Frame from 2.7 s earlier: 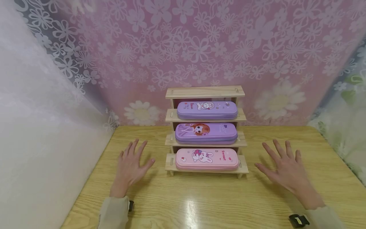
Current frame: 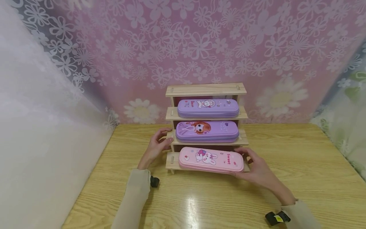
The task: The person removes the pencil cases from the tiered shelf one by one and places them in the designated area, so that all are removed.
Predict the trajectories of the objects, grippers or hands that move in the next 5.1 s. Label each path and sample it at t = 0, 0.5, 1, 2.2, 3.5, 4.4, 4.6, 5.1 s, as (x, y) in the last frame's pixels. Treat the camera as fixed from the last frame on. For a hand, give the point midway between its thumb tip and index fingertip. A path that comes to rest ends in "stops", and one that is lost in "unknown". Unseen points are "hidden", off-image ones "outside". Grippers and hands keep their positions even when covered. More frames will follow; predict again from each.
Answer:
pink bunny pencil case: (211, 160) (223, 160) (234, 161) (266, 165) (293, 155) (270, 144) (265, 144) (258, 144)
right hand: (237, 161) (247, 162) (259, 161) (293, 166) (326, 163) (290, 154) (284, 158) (270, 156)

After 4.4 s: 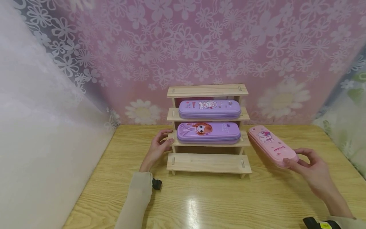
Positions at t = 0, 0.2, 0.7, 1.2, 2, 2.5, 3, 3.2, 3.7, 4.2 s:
pink bunny pencil case: (272, 146) (267, 145) (259, 146) stops
right hand: (292, 156) (286, 159) (272, 157) (270, 160) (269, 145) (252, 141) (240, 138) (237, 136) stops

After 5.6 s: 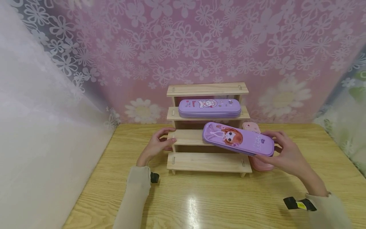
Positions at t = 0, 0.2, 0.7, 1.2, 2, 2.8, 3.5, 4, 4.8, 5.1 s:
purple pencil case with red-haired girl: (237, 139) (242, 140) (251, 143) (262, 145) (288, 146) (303, 143) (298, 144) (288, 145) (284, 144) (283, 143)
right hand: (262, 145) (267, 147) (277, 152) (289, 154) (316, 155) (326, 151) (318, 151) (300, 155) (296, 156) (298, 149)

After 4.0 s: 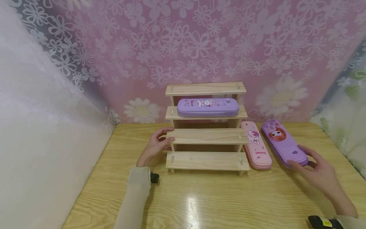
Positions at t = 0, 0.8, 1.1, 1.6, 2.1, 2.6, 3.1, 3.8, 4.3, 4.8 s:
right hand: (297, 153) (293, 154) (295, 147) (281, 137) (265, 127) (251, 119) (241, 111) (233, 108) (232, 112) (231, 115)

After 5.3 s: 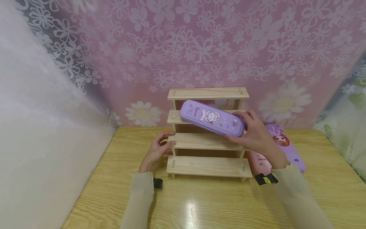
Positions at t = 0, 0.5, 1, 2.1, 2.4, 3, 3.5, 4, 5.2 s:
lavender bunny pencil case: (212, 118) (218, 123) (226, 125) (258, 127) (267, 128) (288, 132) (303, 139) (313, 146) (314, 152)
right hand: (234, 127) (240, 134) (247, 137) (278, 145) (287, 146) (304, 151) (321, 155) (333, 160) (333, 167)

